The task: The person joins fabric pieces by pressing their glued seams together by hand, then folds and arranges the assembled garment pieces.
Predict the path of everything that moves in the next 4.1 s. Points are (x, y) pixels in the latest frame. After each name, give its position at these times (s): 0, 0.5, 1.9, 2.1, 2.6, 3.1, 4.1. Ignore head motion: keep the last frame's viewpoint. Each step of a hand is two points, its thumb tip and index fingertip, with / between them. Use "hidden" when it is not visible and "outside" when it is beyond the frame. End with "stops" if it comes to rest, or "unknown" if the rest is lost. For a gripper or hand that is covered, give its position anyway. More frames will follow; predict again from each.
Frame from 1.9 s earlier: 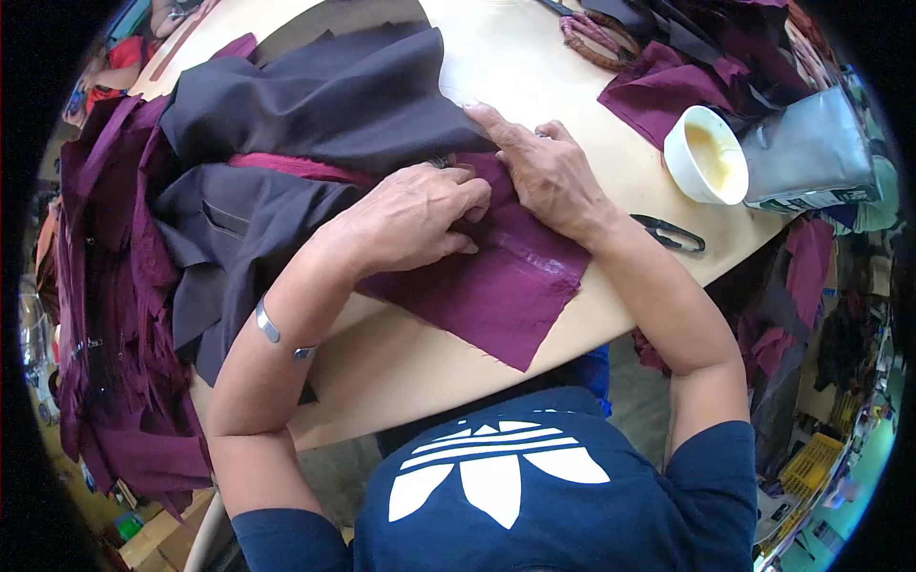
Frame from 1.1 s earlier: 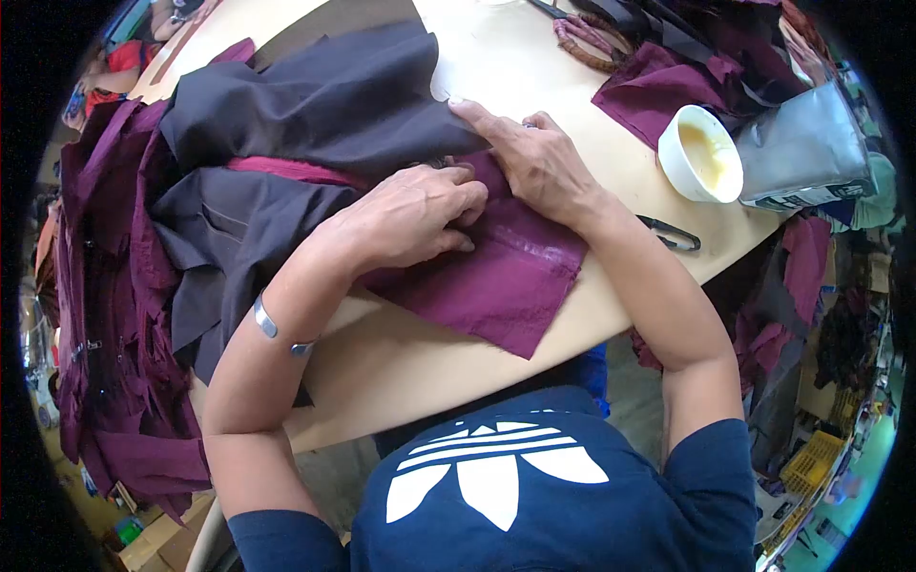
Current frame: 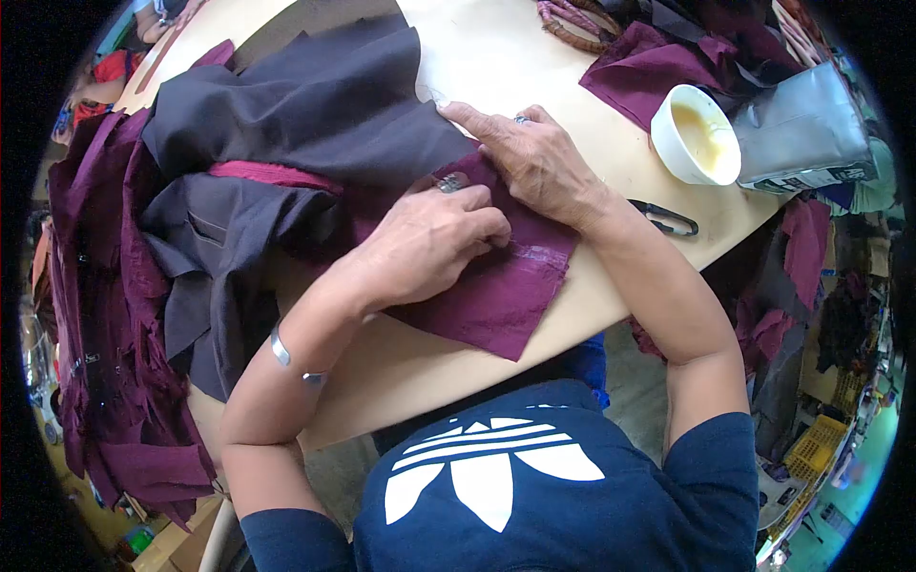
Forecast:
maroon fabric piece with dark lining: (329, 189) (330, 193) (321, 183) (319, 182) (313, 176) stops
left hand: (480, 249)/(498, 241) (495, 258)/(517, 255) (414, 227)/(419, 216) (401, 226)/(416, 210) (384, 215)/(397, 201) (361, 199)/(367, 188) (337, 201)/(343, 187)

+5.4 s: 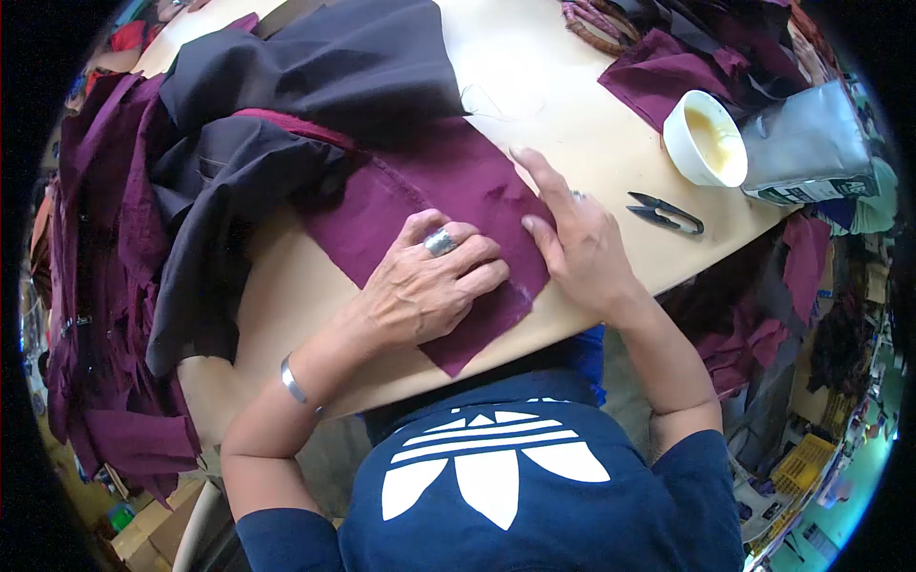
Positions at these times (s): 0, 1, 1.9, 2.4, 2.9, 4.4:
left hand: (470, 285)/(496, 271) (479, 321)/(517, 309) (461, 309)/(505, 271) (447, 286)/(474, 243) (436, 274)/(451, 248) (409, 256)/(439, 215)
right hand: (530, 221)/(524, 143) (544, 219)/(537, 151) (548, 213)/(533, 153) (532, 183)/(516, 122) (522, 169)/(506, 100) (486, 149)/(465, 82)

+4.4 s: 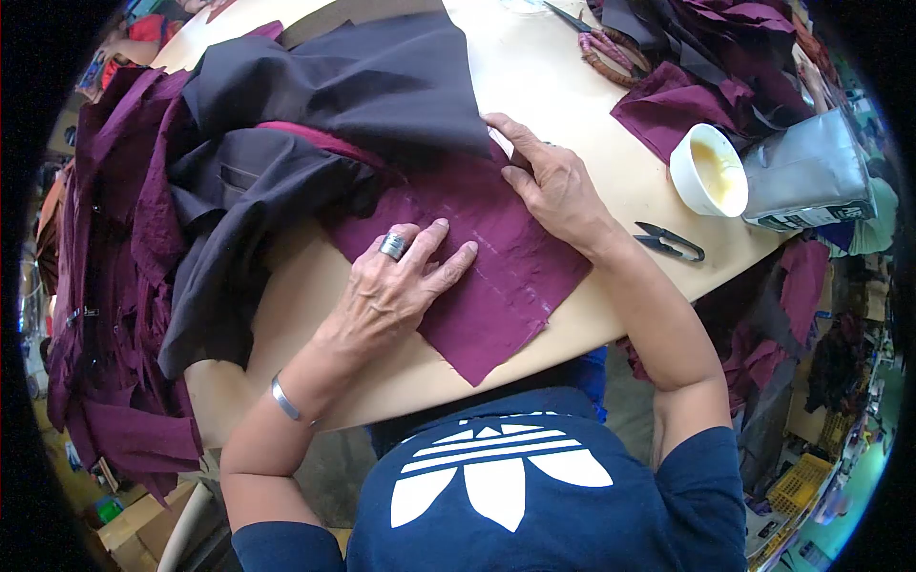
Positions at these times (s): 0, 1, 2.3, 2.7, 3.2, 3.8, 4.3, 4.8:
maroon fabric piece with dark lining: (358, 164) (351, 154) (356, 156) (356, 152) (349, 149) (352, 148) (352, 145) (355, 140)
left hand: (429, 275)/(460, 238) (378, 120)/(383, 97) (392, 238)/(433, 205) (386, 219)/(409, 187) (365, 189)/(386, 160) (364, 148)/(364, 90) (368, 142)/(385, 91) (375, 141)/(386, 98)
right hand: (506, 177)/(490, 112) (484, 171)/(486, 100) (485, 141)/(474, 73) (484, 128)/(465, 56) (449, 188)/(417, 162) (442, 202)/(396, 161) (432, 222)/(379, 194) (418, 214)/(360, 189)

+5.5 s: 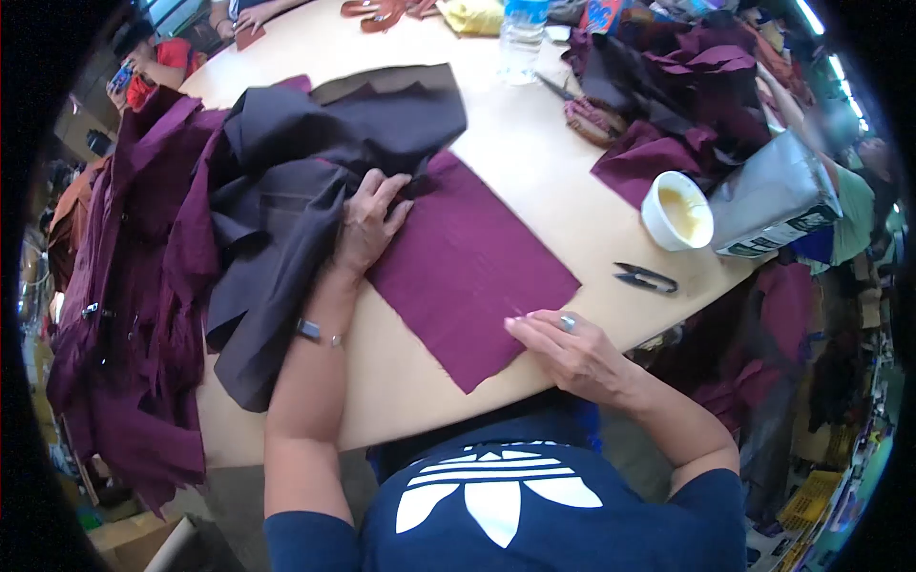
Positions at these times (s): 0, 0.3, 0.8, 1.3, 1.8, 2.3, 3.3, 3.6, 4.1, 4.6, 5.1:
maroon fabric piece with dark lining: (375, 193) (377, 193) (383, 245) (382, 253) (384, 266) (391, 257) (342, 258) (315, 276) (336, 271) (363, 235) (352, 256)
left hand: (404, 205)/(405, 176) (419, 242)/(413, 204) (409, 281)/(429, 300) (441, 316)/(436, 318) (487, 398)/(496, 325) (252, 238)/(244, 219) (144, 275)/(143, 261) (103, 330)/(106, 306) (92, 308)/(94, 276) (342, 369)/(307, 293) (268, 354)/(262, 350)
right hand: (537, 351)/(510, 319) (539, 290)/(497, 264) (491, 126)/(485, 100) (481, 139)/(467, 112) (497, 133)/(479, 95) (450, 328)/(378, 304) (481, 296)/(436, 275) (490, 266)/(446, 223) (425, 188)/(362, 142) (482, 270)/(425, 223) (473, 198)/(436, 143)

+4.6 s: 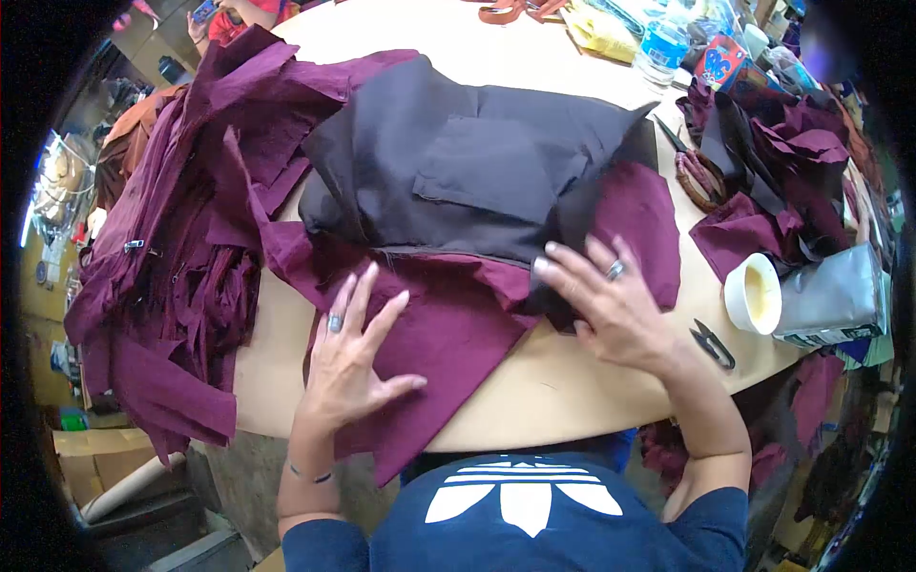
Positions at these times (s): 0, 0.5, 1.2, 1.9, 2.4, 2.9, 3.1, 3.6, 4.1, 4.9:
maroon fabric piece with dark lining: (465, 243) (460, 268) (482, 218) (471, 250) (445, 294) (192, 210) (150, 196) (182, 158) (192, 145) (187, 115)
stack of maroon fabric pieces: (243, 114) (243, 114) (243, 114) (243, 114) (243, 114) (243, 114) (243, 114) (243, 114) (175, 156) (143, 148)
left hand: (416, 377)/(400, 294) (347, 352)/(340, 346) (438, 245)/(429, 201) (426, 262)/(418, 244) (277, 310)/(285, 249) unknown
right hand: (581, 313)/(545, 257) (610, 255)/(595, 192) (599, 192)/(617, 123) (642, 269)/(624, 192) (670, 173)/(587, 58) unknown

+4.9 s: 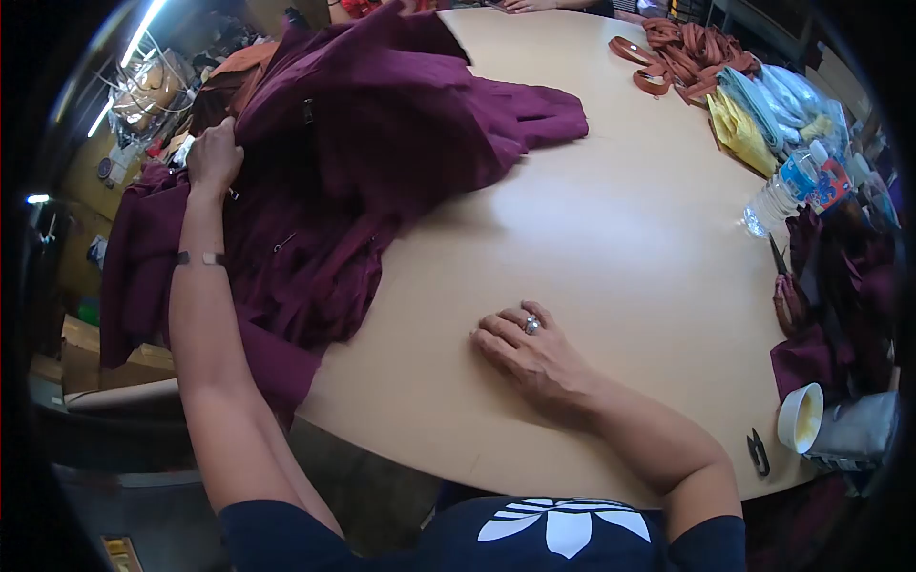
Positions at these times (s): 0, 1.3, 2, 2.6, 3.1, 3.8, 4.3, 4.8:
stack of maroon fabric pieces: (365, 114) (543, 247) (572, 265) (578, 326) (513, 333) (563, 393) (628, 371) (741, 384)
left hand: (230, 144)/(229, 130) (472, 350)/(491, 329) (395, 361)/(419, 325) (426, 396)/(459, 369) (482, 249)/(521, 206) (630, 274)/(621, 245) (548, 275)/(565, 211) (525, 257)/(538, 201)
right hand: (495, 358)/(477, 333) (559, 312)/(548, 281) (552, 344)/(566, 338) (560, 413)/(567, 373) (569, 425)/(560, 390) (614, 539)/(560, 455) outside/(680, 496) outside/(774, 551)

